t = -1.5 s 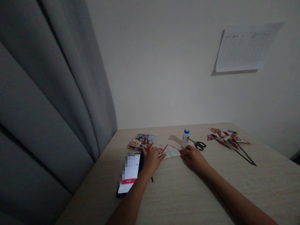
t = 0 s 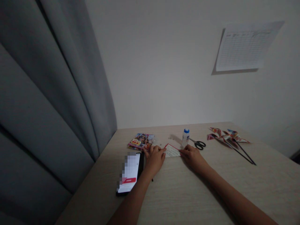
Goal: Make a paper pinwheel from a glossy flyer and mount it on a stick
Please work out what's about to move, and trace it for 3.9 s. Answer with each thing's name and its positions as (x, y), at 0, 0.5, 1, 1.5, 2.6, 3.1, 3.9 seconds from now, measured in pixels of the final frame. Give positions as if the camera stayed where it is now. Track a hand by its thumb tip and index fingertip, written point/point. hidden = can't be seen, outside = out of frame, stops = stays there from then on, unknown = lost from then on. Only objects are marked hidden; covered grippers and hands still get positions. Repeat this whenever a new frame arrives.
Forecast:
left hand: (164, 154)/(167, 150) (164, 155)/(167, 151) (168, 155)/(167, 149) (168, 154)/(166, 148) (168, 154)/(163, 148) (166, 153)/(163, 148) (166, 152)/(160, 149)

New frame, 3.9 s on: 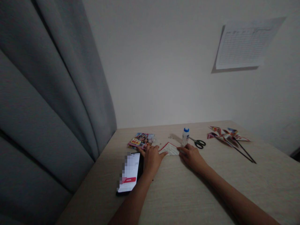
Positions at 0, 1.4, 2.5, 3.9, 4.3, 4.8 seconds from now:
left hand: (166, 151)/(160, 149) (166, 152)/(164, 147) (166, 152)/(164, 148) (169, 154)/(167, 148) stops
right hand: (181, 154)/(177, 149) (181, 153)/(177, 149) (180, 153)/(177, 150) (174, 153)/(179, 151) stops

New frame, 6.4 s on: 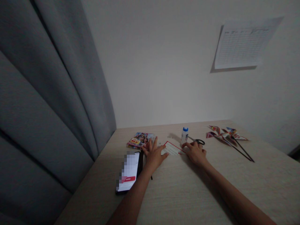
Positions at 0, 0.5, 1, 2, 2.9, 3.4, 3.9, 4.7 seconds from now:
left hand: (168, 154)/(166, 147) (168, 154)/(165, 146) (169, 154)/(165, 147) (170, 155)/(166, 146) (162, 156)/(163, 148) (158, 156)/(159, 145) (154, 156)/(156, 146) (163, 154)/(164, 146)
right hand: (188, 151)/(183, 147) (189, 151)/(184, 147) (174, 153)/(175, 151) (173, 153)/(173, 148) stops

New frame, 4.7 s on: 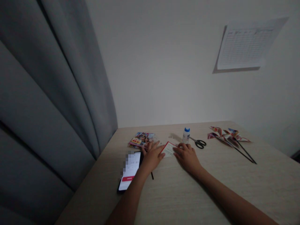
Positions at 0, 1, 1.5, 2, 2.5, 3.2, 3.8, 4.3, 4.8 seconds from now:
left hand: (164, 154)/(165, 146) (169, 157)/(169, 148) (168, 157)/(169, 149) (167, 155)/(168, 147) (171, 155)/(169, 149) (171, 155)/(169, 148) (165, 155)/(162, 144) (159, 156)/(157, 145) (156, 157)/(152, 144)
right hand: (176, 153)/(173, 149) (181, 154)/(178, 150) (186, 151)/(179, 149) (184, 151)/(179, 150) (177, 154)/(176, 150) (175, 155)/(174, 149) stops

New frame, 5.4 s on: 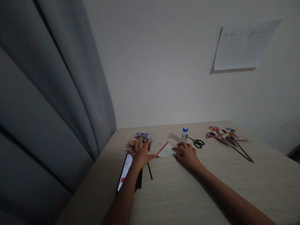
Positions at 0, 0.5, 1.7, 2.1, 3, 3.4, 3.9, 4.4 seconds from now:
left hand: (154, 155)/(149, 141) (169, 154)/(165, 145) (168, 155)/(165, 146) (167, 154)/(163, 145) (166, 154)/(163, 147) (163, 155)/(162, 150) (164, 155)/(161, 147) (159, 148)/(160, 149)
right hand: (175, 155)/(173, 149) (174, 155)/(172, 149) (188, 154)/(183, 150) (190, 155)/(184, 150) (179, 153)/(177, 149) (179, 152)/(178, 148) (179, 152)/(178, 148) (180, 149)/(181, 152)

